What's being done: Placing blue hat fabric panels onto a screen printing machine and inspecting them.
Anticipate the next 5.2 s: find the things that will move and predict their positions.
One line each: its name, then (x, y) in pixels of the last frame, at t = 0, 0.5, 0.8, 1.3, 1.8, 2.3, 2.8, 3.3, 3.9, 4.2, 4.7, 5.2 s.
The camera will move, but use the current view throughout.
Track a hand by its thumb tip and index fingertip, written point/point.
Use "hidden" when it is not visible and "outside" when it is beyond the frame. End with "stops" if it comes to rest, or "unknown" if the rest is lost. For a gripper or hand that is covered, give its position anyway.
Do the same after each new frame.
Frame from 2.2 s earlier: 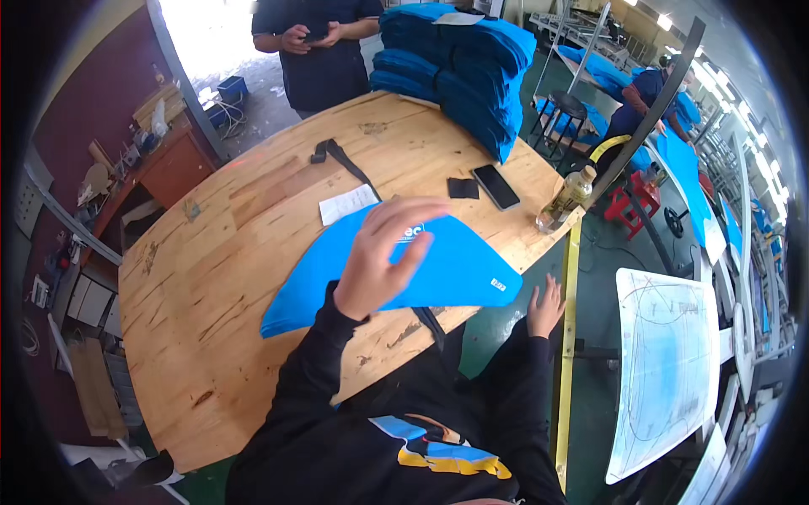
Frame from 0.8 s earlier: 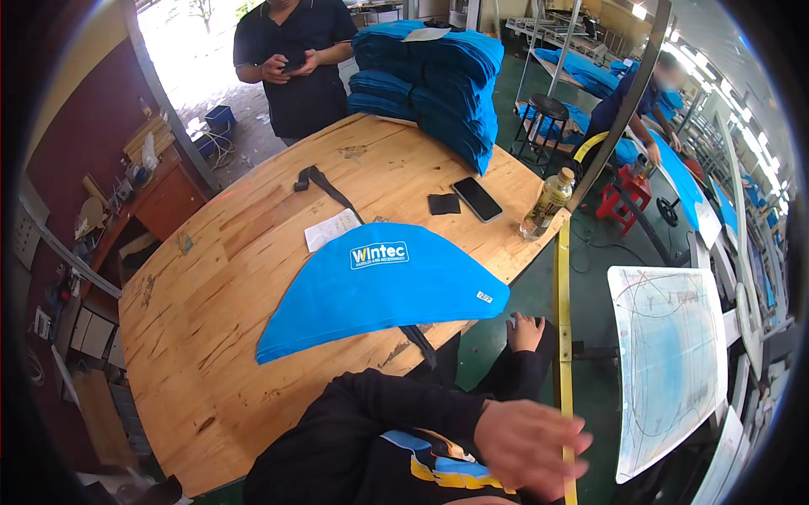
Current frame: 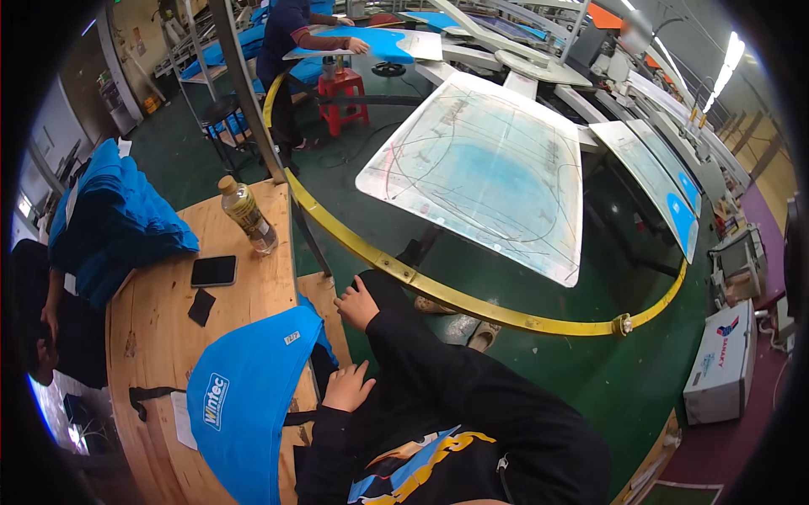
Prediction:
blue Wintec fabric panel: (684, 227) (684, 227) (684, 227) (684, 227) (684, 227) (684, 227) (684, 227) (684, 227) (581, 166) (631, 162) (583, 222) (292, 490)
left hand: (372, 381)/(365, 362) (369, 383)/(361, 364) (371, 382)/(362, 363) (371, 381)/(362, 363) (370, 382)/(362, 363) (370, 373)/(366, 356) (434, 323)/(434, 322) (446, 222)/(443, 196) (368, 172)/(363, 167) (427, 169)/(427, 157) (422, 237)/(415, 206) outside/(217, 472)
right hand: (341, 310)/(343, 304) (338, 310)/(338, 305) (339, 310)/(339, 304) (339, 311)/(340, 304) (338, 310)/(339, 303) (330, 309)/(328, 303) (431, 283)/(422, 276) (579, 263)/(584, 254) (562, 259)/(567, 256) (548, 218)/(548, 218) (471, 253)/(476, 246) (441, 282)/(437, 289)

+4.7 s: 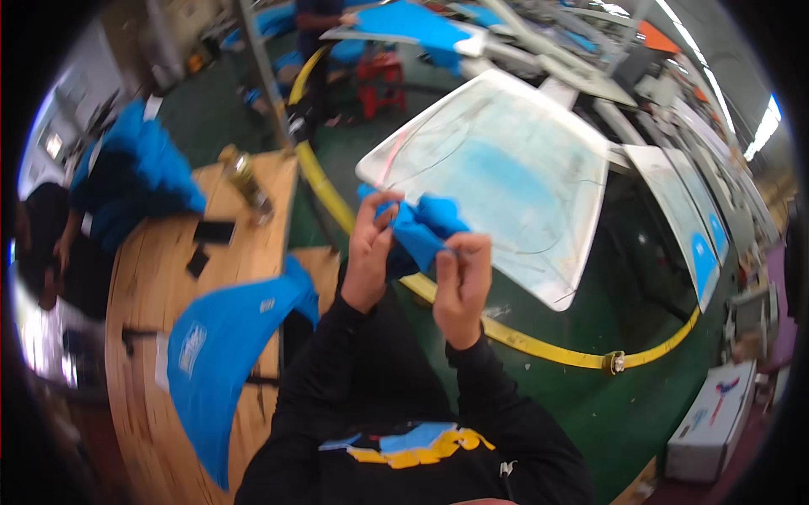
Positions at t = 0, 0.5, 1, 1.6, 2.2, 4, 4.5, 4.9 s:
blue Wintec fabric panel: (417, 231) (157, 429) (151, 393) (185, 378) (182, 411) (212, 356) (218, 349) (218, 349)
left hand: (397, 226)/(397, 193) (182, 437)/(173, 403) (131, 487)/(118, 472) (208, 465)/(203, 459) (138, 468)/(128, 454) (208, 392)/(185, 386) outside/(151, 481) outside
right hand: (441, 252)/(448, 245) (406, 275)/(404, 282) (225, 188)/(214, 187) (294, 252)/(295, 254) (237, 201)/(235, 200) (239, 334)/(221, 309) (324, 281)/(321, 261) (417, 295)/(420, 275)

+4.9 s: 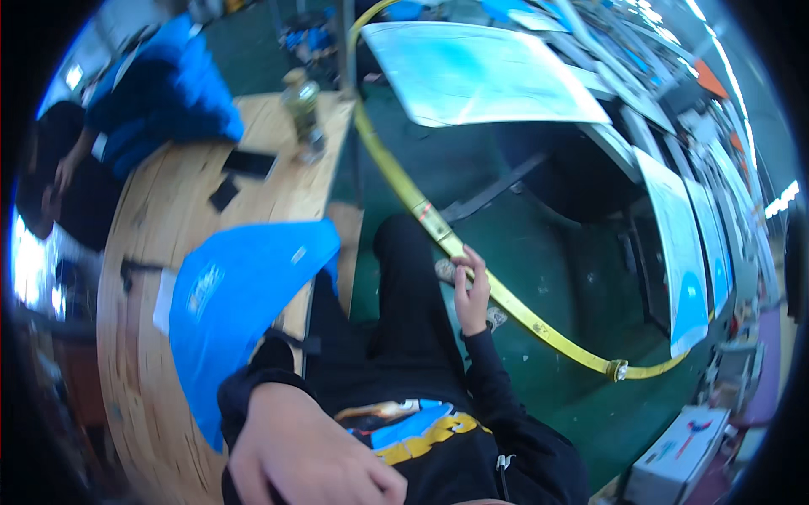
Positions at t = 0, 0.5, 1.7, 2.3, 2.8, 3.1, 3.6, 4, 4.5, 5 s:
blue Wintec fabric panel: (689, 309) (689, 309) (567, 177) (472, 249) (242, 409) (148, 357) (215, 317) (219, 314) (213, 309) (223, 311)
left hand: outside (553, 221)/(560, 215) (545, 172)/(548, 163) (434, 259)/(432, 239) (136, 433)/(124, 421) (137, 452)/(130, 442) (199, 417)/(197, 411) (198, 424)/(197, 421) (215, 337)/(194, 321) unknown
right hand: (464, 269)/(470, 250) (584, 281)/(584, 273) (583, 211)/(584, 210) (527, 242)/(529, 236) (381, 179)/(369, 175) (303, 134)/(293, 135) (322, 203)/(324, 204) (334, 210)/(335, 209) (240, 273)/(231, 238) (236, 302)/(222, 270)

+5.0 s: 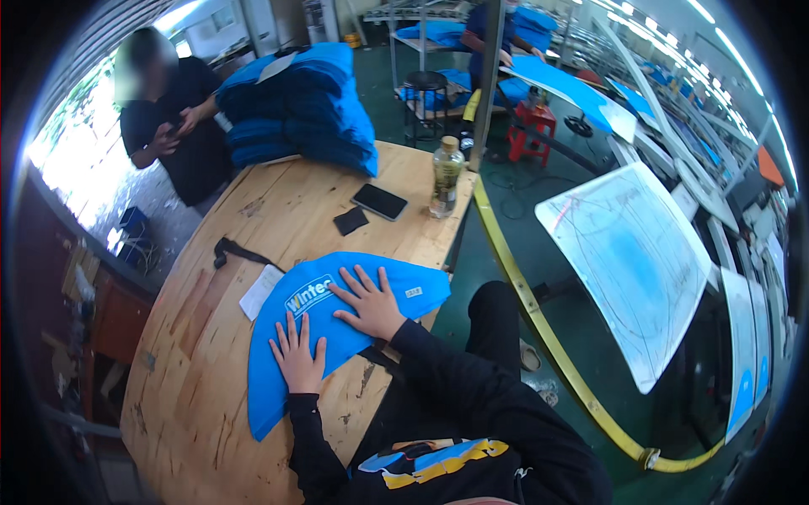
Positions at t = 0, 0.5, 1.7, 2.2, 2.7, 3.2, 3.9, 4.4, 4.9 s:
blue Wintec fabric panel: (741, 398) (741, 398) (741, 398) (741, 398) (741, 398) (741, 398) (741, 398) (741, 398) (607, 273)
right hand: (337, 315)/(333, 283) (370, 289)/(367, 262) (469, 292)/(477, 289) (465, 290)/(473, 286) (464, 289)/(471, 286) (456, 294)/(459, 289) (538, 307)/(541, 298) (628, 357)/(641, 351) (639, 361)/(648, 358)

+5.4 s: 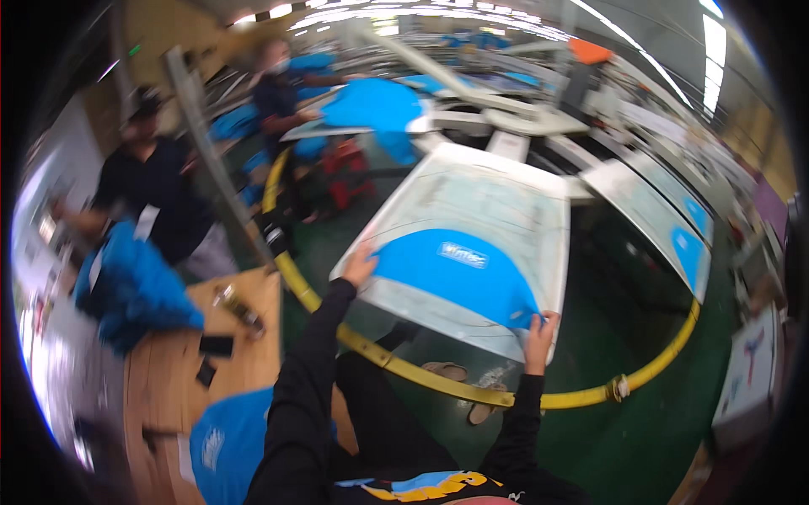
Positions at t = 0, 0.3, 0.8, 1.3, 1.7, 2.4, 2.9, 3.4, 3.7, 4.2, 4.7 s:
blue Wintec fabric panel: (455, 271) (434, 290) (316, 429) outside (157, 500) (218, 463) (229, 450) stops
left hand: (383, 259)/(379, 249) (437, 288)/(440, 274) (331, 392)/(337, 369) outside/(170, 496) outside outside outside (216, 466)/(198, 459) (217, 467)/(199, 461) (283, 443)/(273, 428) (308, 442)/(303, 429)
right hand: (538, 318)/(542, 318) (469, 296)/(473, 295) (411, 360)/(418, 355) (298, 349)/(292, 340) (247, 329)/(247, 327) (292, 363)/(295, 361) (307, 370)/(309, 367) (221, 432)/(212, 415) (221, 431)/(208, 412) (326, 363)/(325, 352) (332, 387)/(333, 382)

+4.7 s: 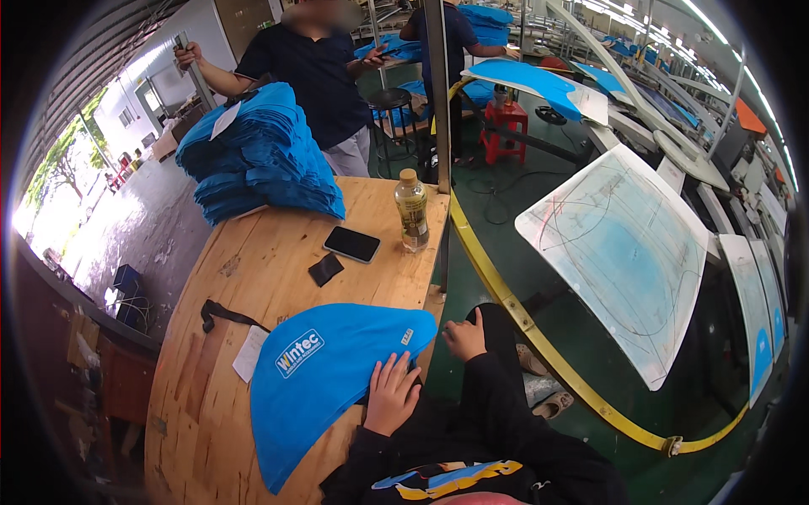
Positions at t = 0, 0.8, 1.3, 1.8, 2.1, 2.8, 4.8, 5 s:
blue Wintec fabric panel: (760, 360) (760, 360) (760, 360) (760, 360) (760, 360) (616, 272) (310, 379) (314, 373)
left hand: (416, 387)/(418, 371) (415, 388)/(418, 374) (447, 386)/(454, 370) (556, 257)/(561, 235) (547, 239)/(544, 219) (540, 216)/(535, 208) (251, 455)/(250, 450) (255, 458)/(252, 454)
right hand: (446, 332)/(448, 327) (444, 332)/(447, 328) (443, 316)/(441, 306) (632, 327)/(636, 319) (644, 357)/(656, 351) (655, 357)/(660, 356) (422, 290)/(421, 290) (425, 296)/(425, 291)

